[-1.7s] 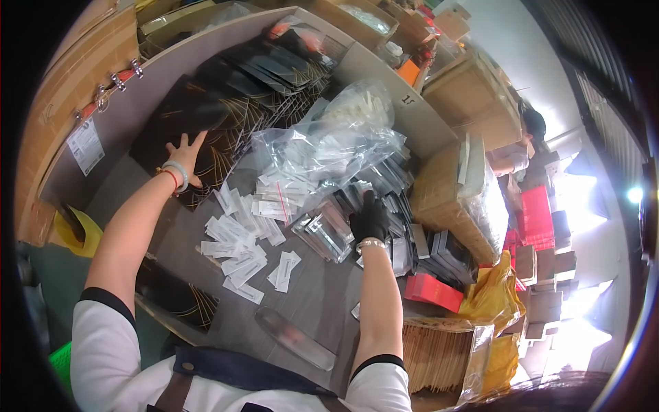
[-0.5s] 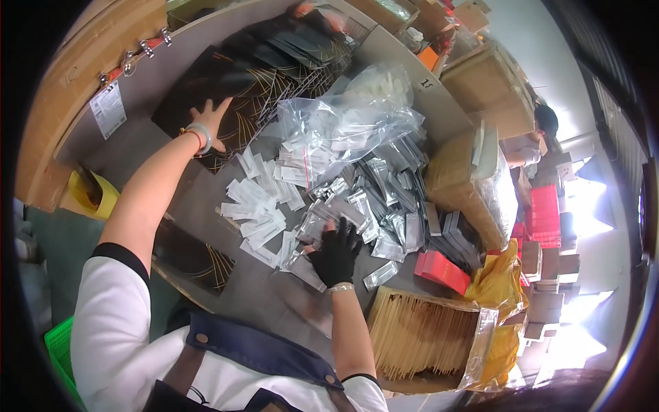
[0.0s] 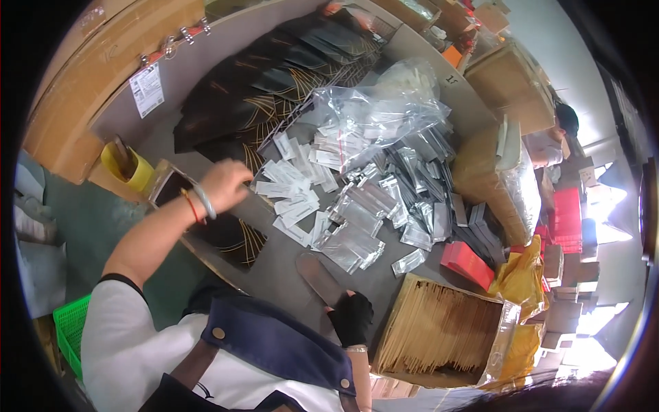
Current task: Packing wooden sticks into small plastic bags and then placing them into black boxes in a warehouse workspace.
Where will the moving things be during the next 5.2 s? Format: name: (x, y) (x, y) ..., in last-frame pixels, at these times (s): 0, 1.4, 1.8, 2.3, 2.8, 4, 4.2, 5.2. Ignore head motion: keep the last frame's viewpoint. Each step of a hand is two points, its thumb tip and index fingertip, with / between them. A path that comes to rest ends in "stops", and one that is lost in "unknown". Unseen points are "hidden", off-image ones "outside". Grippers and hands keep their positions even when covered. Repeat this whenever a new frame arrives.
flat metal guide plate: (322, 282) (286, 273) stops
black pouch with gold lines: (224, 231) (224, 231) (224, 231) (224, 231) (224, 231) (209, 220) (205, 219) (218, 226)
pair of wooden sticks: hidden hidden hidden hidden hidden hidden (450, 318) (284, 266)
small white and clear packets: hidden hidden hidden (338, 248) (313, 269) (290, 274) (290, 274) (288, 266)
left hand: (242, 194)/(246, 180) (287, 174)/(297, 159) (284, 186)/(286, 183) (331, 250)/(337, 243) (301, 274)/(302, 264) (258, 259)/(263, 247) (243, 254)/(249, 241) (258, 274)/(282, 249)
right hand: (326, 311)/(346, 292) (339, 293)/(359, 281) (370, 302)/(388, 294) (402, 342)/(408, 343) (400, 343)/(404, 343) (405, 344)/(408, 343) (421, 342)/(422, 339) (287, 275)/(294, 267)

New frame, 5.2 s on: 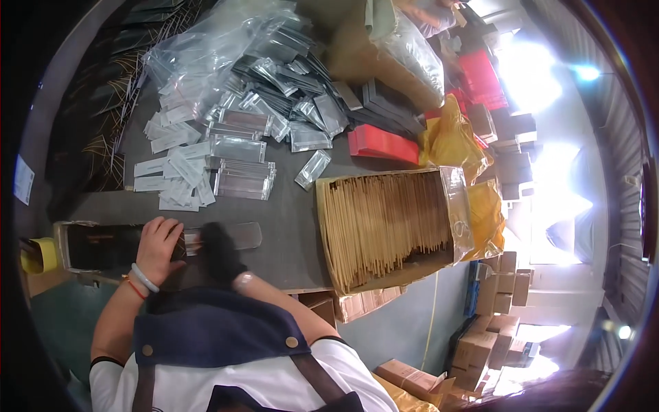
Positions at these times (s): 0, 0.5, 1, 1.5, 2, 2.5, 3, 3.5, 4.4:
flat metal guide plate: (237, 237) (222, 233) (217, 242) (191, 244) (204, 245) stops
black pouch with gold lines: (122, 247) (92, 219) (81, 194) (81, 194) (81, 194) (81, 194) hidden hidden hidden
wooden stick: hidden hidden hidden hidden hidden hidden hidden (382, 214) (200, 243)
wooden stick: hidden hidden hidden hidden hidden hidden hidden (378, 214) (201, 247)
small white and clear packets: hidden hidden hidden hidden hidden hidden hidden (234, 192) (199, 248)
left hand: (177, 266)/(178, 228) (141, 230)/(145, 226) (166, 250)/(150, 245) (174, 214)/(168, 189) (184, 185)/(185, 180) (177, 182)/(176, 178) (174, 176)/(171, 176) (221, 201)/(230, 181) (181, 271)/(175, 232)
right hand: (201, 249)/(203, 237) (221, 256)/(228, 228) (217, 260)/(222, 228) (200, 252)/(203, 221) (360, 248)/(367, 246) (359, 245)/(363, 242) (355, 243)/(359, 243) (369, 249)/(372, 247) (230, 247)/(227, 239)

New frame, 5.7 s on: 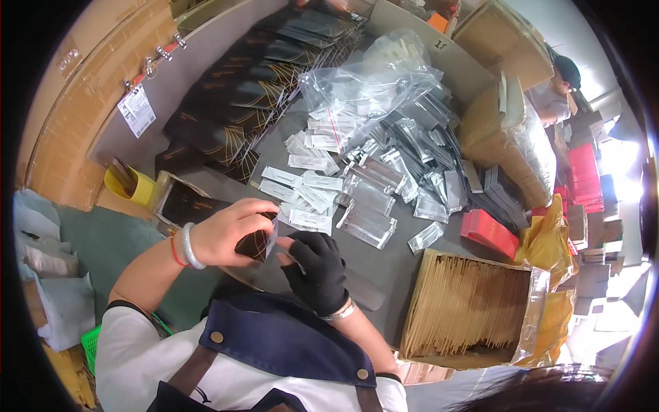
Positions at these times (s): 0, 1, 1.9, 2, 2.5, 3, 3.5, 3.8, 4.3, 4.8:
black pouch with gold lines: (247, 239) (236, 248) (214, 221) (216, 223) (231, 227) (226, 222) (218, 219) (217, 219) (264, 218) (261, 226)
wooden stick: hidden hidden hidden (292, 251) (316, 259) (317, 255) (309, 248) (310, 251) (343, 270) (343, 276)
wooden stick: hidden hidden hidden (291, 255) (315, 262) (322, 263) (342, 270) (345, 277) (370, 397) hidden
small white and clear packets: (272, 239) hidden hidden (291, 256) (314, 263) hidden hidden hidden hidden hidden
left hand: (250, 259)/(268, 233) (238, 265)/(265, 234) (253, 260)/(279, 222) (259, 262)/(287, 223) (279, 268)/(311, 230) (274, 259)/(298, 219) (262, 253)/(289, 211) (264, 255)/(290, 215) (290, 255)/(336, 229) (287, 265)/(335, 235)
right hand: (282, 258)/(285, 244) (249, 264)/(252, 256) (286, 259)/(285, 252) (303, 263)/(301, 257) (320, 267)/(326, 255) (351, 276)/(360, 261) (396, 294)/(403, 283) (403, 306)/(409, 298) outside (426, 351)/(430, 347)

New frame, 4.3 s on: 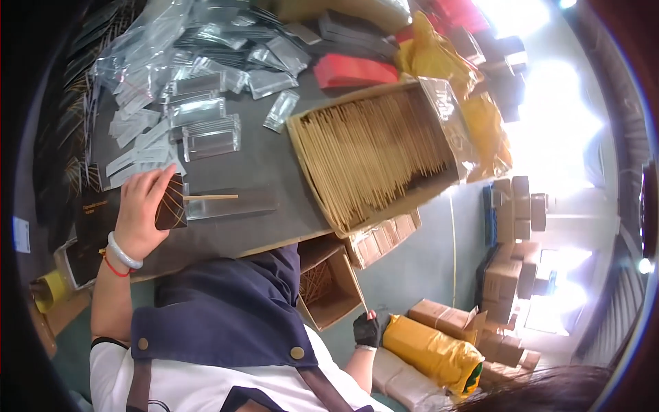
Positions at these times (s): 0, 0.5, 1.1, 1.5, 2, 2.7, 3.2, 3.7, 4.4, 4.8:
flat metal guide plate: (233, 203) (233, 203) (233, 203) (233, 203) (233, 203) (233, 203) (206, 210) (193, 212) (180, 216) (180, 216)
black pouch with gold lines: (115, 211) (114, 220) (102, 224) (106, 225) (103, 226) (114, 220) (55, 221) (64, 218) stops
wooden stick: (208, 197) (209, 202) (185, 185) (192, 177) (191, 180) (209, 190) hidden hidden hidden hidden
wooden stick: hidden hidden (326, 158) (233, 190) (226, 193) (226, 192) hidden hidden hidden hidden
left hand: (161, 222)/(171, 167) (163, 233)/(169, 173) (152, 228)/(147, 163) (160, 225)/(150, 157) (159, 225)/(151, 161) (176, 226)/(170, 171) (92, 218)/(90, 178) (157, 231)/(130, 217) (167, 187)/(161, 177) (201, 163)/(200, 146)
right hand: (371, 314)/(370, 312) (360, 215)/(363, 209) (355, 193)/(355, 192) (297, 193)/(295, 189) (292, 192)/(288, 187) (245, 200)/(265, 148) (223, 221)/(220, 182) (217, 228)/(212, 195) (248, 187)/(250, 170) (346, 189)/(354, 186)

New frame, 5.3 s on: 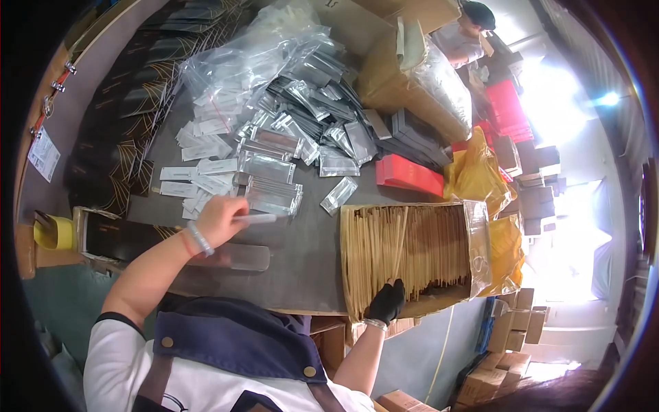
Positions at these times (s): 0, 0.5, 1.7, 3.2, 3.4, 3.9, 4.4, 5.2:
flat metal guide plate: (229, 256) (229, 256) (229, 256) (229, 256) (229, 256) (251, 238) (231, 258) (226, 256)
black pouch with gold lines: (126, 239) (126, 242) (132, 240) (129, 239) (131, 240) (72, 181) (72, 181) hidden
black pouch with gold lines: hidden hidden hidden hidden hidden (143, 245) (112, 241) (139, 240)
pair of wooden sticks: (398, 245) (234, 259) (242, 253) (229, 261) hidden hidden hidden hidden
small white and clear packets: (255, 218) (221, 258) (234, 256) hidden hidden hidden hidden hidden
left hand: (242, 233)/(240, 222) (188, 275)/(188, 239) (202, 275)/(208, 241) (210, 272)/(216, 234) (212, 271)/(220, 233) (157, 185)/(156, 181) (186, 253)/(171, 242) (167, 178)/(168, 174)
right hand: (389, 281)/(390, 282) (274, 269)/(270, 260) (274, 250)/(272, 242) (242, 255)/(250, 250) (227, 264)/(234, 251) (261, 265)/(273, 239) (237, 276)/(245, 245) (420, 238)/(441, 236)

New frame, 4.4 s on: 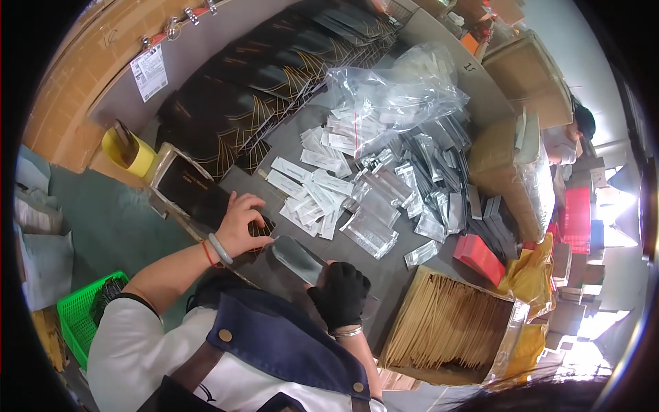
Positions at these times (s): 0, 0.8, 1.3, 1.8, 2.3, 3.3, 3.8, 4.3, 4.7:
black pouch with gold lines: (206, 200) (267, 232) (267, 232) (267, 232) (267, 232) (220, 210) (226, 207) (209, 140) (209, 140)
small white and clear packets: hidden (295, 167) (349, 226) (344, 237) (345, 241) (294, 263) hidden hidden hidden
left hand: (267, 243)/(257, 226) (277, 166)/(281, 163) (336, 222)/(336, 217) (328, 238)/(348, 229) (326, 245)/(337, 236) (269, 271)/(289, 240) (283, 266)/(301, 256) (267, 231)/(258, 216) (268, 244)/(260, 220)
right hand: (308, 287)/(329, 264) (465, 318)/(482, 322) (449, 308)/(461, 317) (430, 317)/(447, 322) (422, 335)/(425, 336) (322, 281)/(323, 268) (297, 274)/(317, 252) (318, 288)/(342, 270) (297, 282)/(316, 260)

